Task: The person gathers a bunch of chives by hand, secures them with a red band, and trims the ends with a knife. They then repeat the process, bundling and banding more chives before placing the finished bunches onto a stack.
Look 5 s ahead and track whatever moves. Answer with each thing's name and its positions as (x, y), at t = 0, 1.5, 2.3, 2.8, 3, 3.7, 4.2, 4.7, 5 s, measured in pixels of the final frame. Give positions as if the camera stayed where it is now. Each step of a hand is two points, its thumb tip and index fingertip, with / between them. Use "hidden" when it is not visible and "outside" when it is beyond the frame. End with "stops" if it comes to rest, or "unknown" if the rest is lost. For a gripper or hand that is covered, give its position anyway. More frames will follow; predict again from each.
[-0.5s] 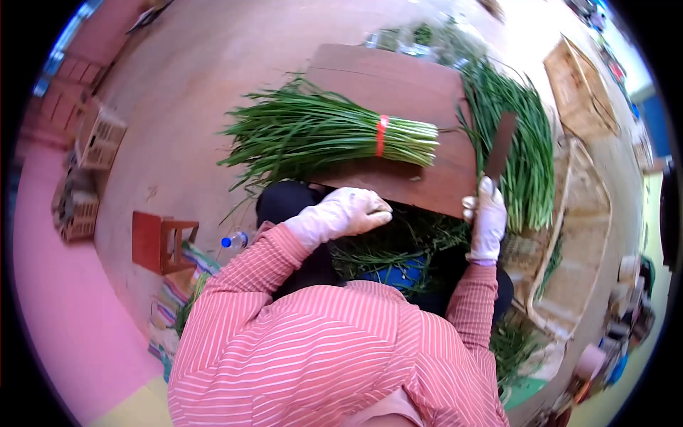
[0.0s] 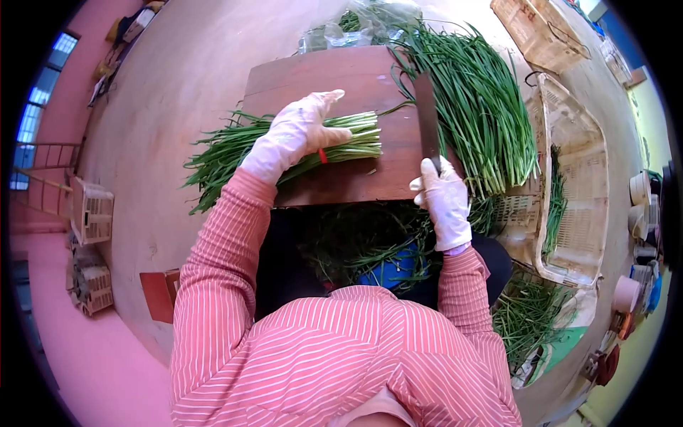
cleaver with black handle: (428, 126) (393, 148) (390, 147) (376, 125) (376, 132) (376, 116) (382, 142) (401, 141) (416, 131)
left hand: (344, 136)/(337, 96) (357, 159)/(355, 100) (365, 157)/(357, 128) (360, 156)/(353, 131) (360, 156)/(353, 130) (363, 156)/(353, 129) (362, 159)/(355, 125) (362, 162)/(358, 128) (343, 153)/(340, 97)
right hand: (424, 163)/(424, 155) (383, 182)/(389, 174) (382, 180)/(387, 175) (377, 169)/(378, 174) (379, 177)/(378, 184) (381, 153)/(377, 166) (373, 193)/(376, 195) (399, 167)/(393, 174) (423, 156)/(444, 134)

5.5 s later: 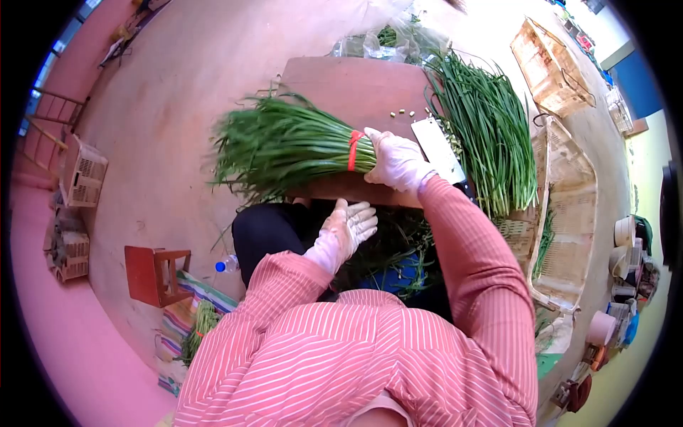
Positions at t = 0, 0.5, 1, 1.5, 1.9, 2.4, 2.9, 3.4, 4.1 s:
chive bunch with red band: (304, 147) (415, 213) (504, 260) (488, 228) (537, 265) (561, 380) outside outside outside
left hand: (339, 195)/(366, 204) (379, 161)/(418, 168) (500, 224)/(499, 224) (474, 184)/(491, 197) (529, 238)/(528, 235) (570, 373)/(574, 350) (495, 389)/(497, 378) (478, 388)/(485, 379) (478, 382)/(485, 376)
right hand: (374, 178)/(369, 137) (429, 265)/(440, 217) (506, 257)/(482, 234) (535, 255)/(527, 218) (504, 298)/(523, 259) (547, 371)/(559, 357) outside outside outside

